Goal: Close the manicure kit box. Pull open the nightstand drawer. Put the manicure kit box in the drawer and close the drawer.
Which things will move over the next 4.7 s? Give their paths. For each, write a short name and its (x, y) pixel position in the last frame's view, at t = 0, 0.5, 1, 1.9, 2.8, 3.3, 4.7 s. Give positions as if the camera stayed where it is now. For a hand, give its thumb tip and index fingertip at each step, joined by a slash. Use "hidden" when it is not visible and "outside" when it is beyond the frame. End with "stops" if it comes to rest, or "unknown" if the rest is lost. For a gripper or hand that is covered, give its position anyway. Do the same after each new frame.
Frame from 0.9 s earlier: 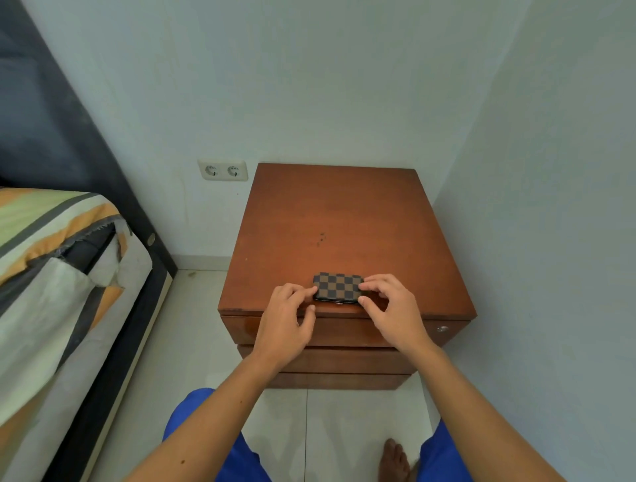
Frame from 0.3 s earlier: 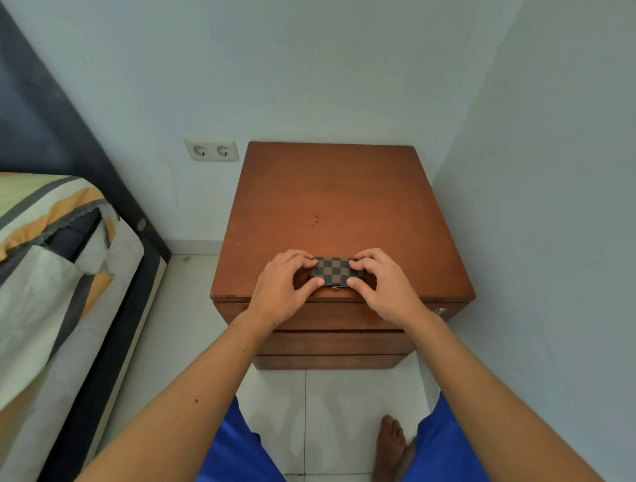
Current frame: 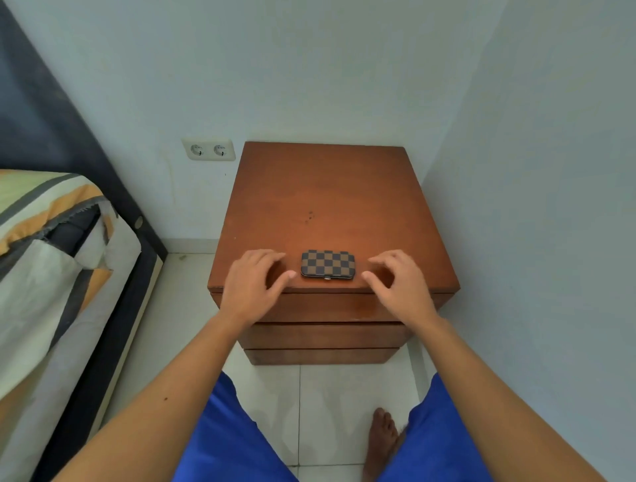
brown checkered manicure kit box: (328, 264) (328, 264) (328, 264) (328, 264) (324, 263) (328, 338) (322, 305)
wooden nightstand drawer with lock: (331, 307) (332, 312) (335, 354) (336, 414) (340, 392) (340, 392) (333, 334)
left hand: (292, 270)/(282, 256) (226, 288)/(224, 287) (220, 335)/(202, 326) (220, 373)/(198, 353) (291, 247)/(280, 223) stops
right hand: (365, 273)/(370, 263) (427, 286)/(443, 291) (438, 339)/(463, 332) (446, 374)/(485, 349) (329, 281)/(328, 243) (333, 360)/(326, 318) (321, 335)/(338, 257)

